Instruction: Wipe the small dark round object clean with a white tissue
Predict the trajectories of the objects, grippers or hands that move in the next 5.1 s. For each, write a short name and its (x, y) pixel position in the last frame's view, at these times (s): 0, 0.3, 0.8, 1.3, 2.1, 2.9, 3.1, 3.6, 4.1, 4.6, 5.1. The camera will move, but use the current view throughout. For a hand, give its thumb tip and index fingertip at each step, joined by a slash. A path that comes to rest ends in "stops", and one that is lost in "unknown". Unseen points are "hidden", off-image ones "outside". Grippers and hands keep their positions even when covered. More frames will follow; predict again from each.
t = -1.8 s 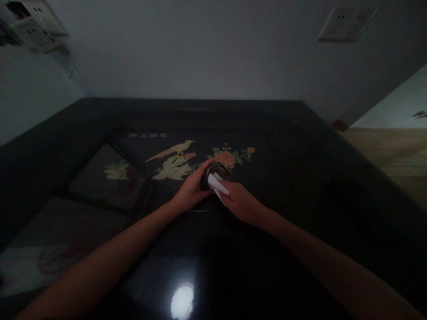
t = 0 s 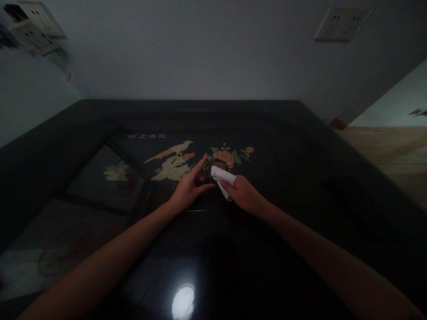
white tissue: (222, 180) (223, 180) (217, 184) (222, 181) (214, 186) (213, 187) (214, 186) (215, 185) (215, 188) (219, 184) (219, 189)
left hand: (213, 186)/(207, 157) (213, 185)/(212, 159) (212, 188)/(212, 159) (216, 194)/(215, 162) (214, 192)/(213, 159) (213, 188)/(216, 163) (213, 189)/(216, 163) stops
right hand: (220, 181)/(218, 189) (220, 182)/(218, 189) (215, 187)/(212, 194) (223, 191)/(219, 189) (212, 200)/(206, 186) (215, 196)/(204, 186) (214, 196)/(203, 184) (217, 193)/(210, 187) (214, 192)/(207, 193) (218, 194)/(213, 187) (220, 188)/(210, 188)

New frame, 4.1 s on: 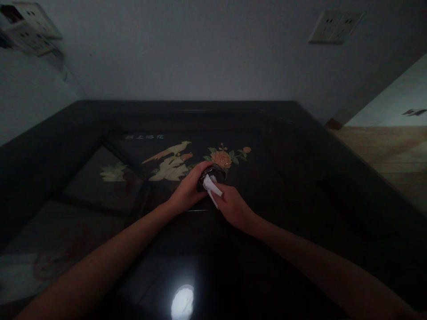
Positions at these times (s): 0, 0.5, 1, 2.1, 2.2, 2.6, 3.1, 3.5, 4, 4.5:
right hand: (211, 192)/(204, 194) (215, 194)/(210, 187) (217, 188)/(207, 188) (218, 187)/(206, 188) (217, 187)/(207, 188) (211, 194)/(206, 186) (213, 192)/(206, 191) (214, 193)/(207, 191) (215, 195)/(210, 186) (211, 196)/(207, 197)

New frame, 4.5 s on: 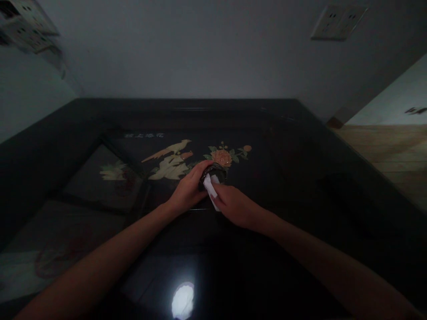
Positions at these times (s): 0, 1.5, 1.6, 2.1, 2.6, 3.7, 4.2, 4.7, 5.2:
right hand: (212, 195)/(208, 196) (218, 192)/(210, 184) (217, 192)/(211, 184) (207, 199)/(206, 195) (217, 191)/(208, 185) stops

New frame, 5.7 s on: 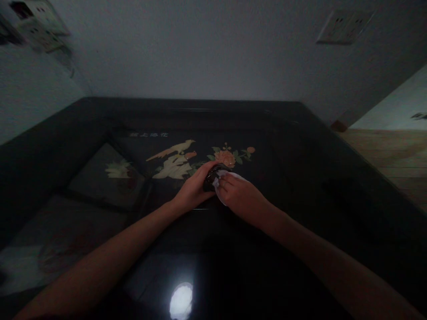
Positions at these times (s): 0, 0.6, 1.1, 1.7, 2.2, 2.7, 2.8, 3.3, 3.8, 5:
right hand: (220, 191)/(215, 185) (218, 193)/(215, 190) (220, 192)/(216, 191) (220, 196)/(209, 191) (223, 190)/(216, 190) (221, 188)/(212, 185) (221, 188)/(213, 183) (215, 192)/(210, 187) (218, 197)/(211, 191) (230, 200)/(216, 194)

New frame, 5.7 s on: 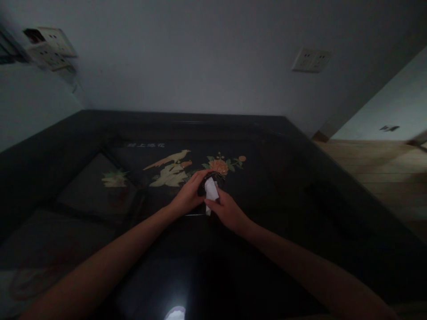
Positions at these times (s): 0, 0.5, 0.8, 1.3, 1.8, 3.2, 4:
right hand: (206, 200)/(202, 196) (216, 196)/(211, 193) (207, 199)/(206, 195) (212, 200)/(205, 195) (209, 199)/(208, 198) (214, 200)/(207, 195) (211, 195)/(206, 196)

